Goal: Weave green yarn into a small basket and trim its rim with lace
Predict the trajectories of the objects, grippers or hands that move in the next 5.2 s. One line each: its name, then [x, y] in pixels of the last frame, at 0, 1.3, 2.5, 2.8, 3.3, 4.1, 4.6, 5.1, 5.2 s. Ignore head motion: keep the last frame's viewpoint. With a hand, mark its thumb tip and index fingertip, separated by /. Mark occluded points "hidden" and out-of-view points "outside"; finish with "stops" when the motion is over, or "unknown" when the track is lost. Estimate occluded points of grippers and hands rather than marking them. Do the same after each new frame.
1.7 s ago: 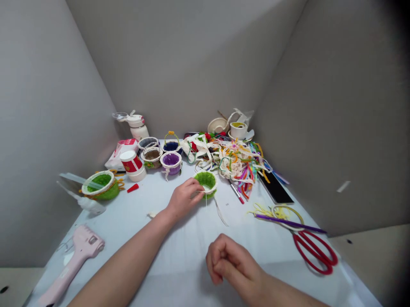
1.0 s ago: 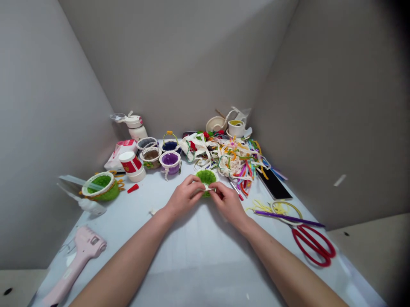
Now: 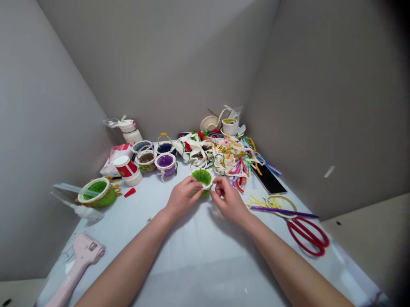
thin white string: [212, 185] [210, 188] [208, 192] [208, 190] [208, 190] [211, 198] [206, 195] [204, 193] [204, 184]
right hand: [213, 192]/[212, 185] [211, 191]/[206, 191] [212, 194]/[208, 195] [211, 192]/[207, 193] [211, 191]/[207, 193] [212, 183]/[212, 183] [203, 176]/[201, 181] [202, 176]/[200, 180] [202, 171]/[200, 174]

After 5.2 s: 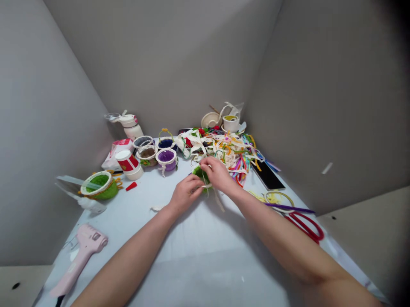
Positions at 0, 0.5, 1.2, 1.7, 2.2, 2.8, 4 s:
thin white string: [205, 178] [215, 165] hidden hidden hidden hidden hidden
left hand: [202, 187]/[205, 187] [200, 186]/[204, 186] [200, 187]/[201, 179] [195, 184]/[199, 183] [198, 185]/[201, 183] [201, 187]/[203, 184] [202, 188]/[205, 189]
right hand: [203, 166]/[201, 168] [221, 134]/[226, 140] [207, 188]/[205, 184] [206, 186]/[204, 185] [204, 187]/[202, 186] [208, 186]/[207, 182] [211, 178]/[209, 185]

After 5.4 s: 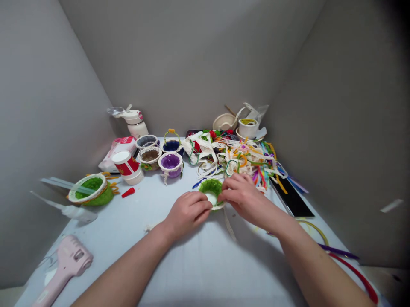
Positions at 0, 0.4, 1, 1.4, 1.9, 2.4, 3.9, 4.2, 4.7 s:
thin white string: hidden hidden hidden hidden hidden hidden [224, 218] [221, 211] [220, 208]
left hand: [210, 208]/[212, 208] [210, 208]/[212, 208] [208, 204]/[211, 206] [207, 204]/[210, 205] [206, 202]/[209, 203] [202, 201]/[206, 202] [205, 206]/[208, 204] [209, 204]/[212, 203] [210, 204]/[212, 203]
right hand: [223, 196]/[220, 204] [222, 198]/[219, 205] [215, 194]/[216, 202] [213, 196]/[213, 203] [213, 192]/[205, 192] [208, 210]/[204, 210] [233, 225]/[230, 223] [224, 213]/[221, 214] [223, 210]/[219, 211]

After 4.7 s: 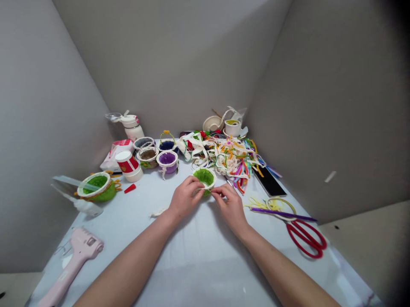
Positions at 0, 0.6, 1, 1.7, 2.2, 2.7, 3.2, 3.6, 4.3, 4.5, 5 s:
thin white string: [211, 191] [210, 190] [209, 193] [207, 195] [209, 201] [206, 205] [206, 206] [207, 203] [209, 194] [207, 193] [210, 177]
right hand: [214, 192]/[211, 194] [213, 191]/[210, 193] [212, 192]/[209, 195] [208, 190]/[207, 193] [206, 190]/[207, 193] [206, 188]/[213, 190] [211, 196]/[211, 199] [211, 194]/[211, 199] [207, 183]/[206, 186] [205, 179]/[204, 184] [208, 153]/[213, 156]

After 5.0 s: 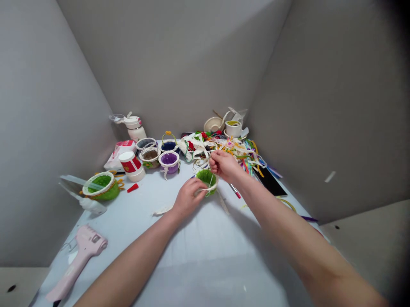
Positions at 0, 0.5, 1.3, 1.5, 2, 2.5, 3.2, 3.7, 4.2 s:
thin white string: [211, 177] [215, 169] [219, 161] [218, 161] hidden hidden hidden hidden hidden
left hand: [206, 190]/[208, 191] [205, 191]/[208, 191] [206, 191]/[207, 192] [205, 191]/[208, 192] [205, 191]/[207, 184] [198, 194]/[198, 186] [194, 187]/[199, 186] [202, 190]/[203, 189] [201, 188]/[206, 189]
right hand: [210, 153]/[215, 156] [223, 140]/[228, 144] [229, 132]/[231, 132] [227, 132]/[232, 134] [212, 192]/[210, 186] [213, 189]/[211, 189] [214, 195]/[212, 185] [210, 194]/[209, 193] [212, 192]/[208, 192]

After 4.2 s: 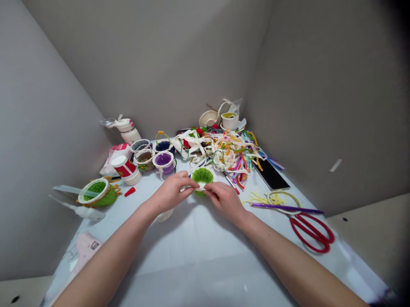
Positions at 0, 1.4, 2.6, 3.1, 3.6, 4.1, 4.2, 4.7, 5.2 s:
left hand: [194, 188]/[199, 189] [195, 190]/[197, 187] [202, 191]/[202, 190] [201, 189]/[202, 187] [200, 188]/[204, 186] [202, 189]/[203, 188] stops

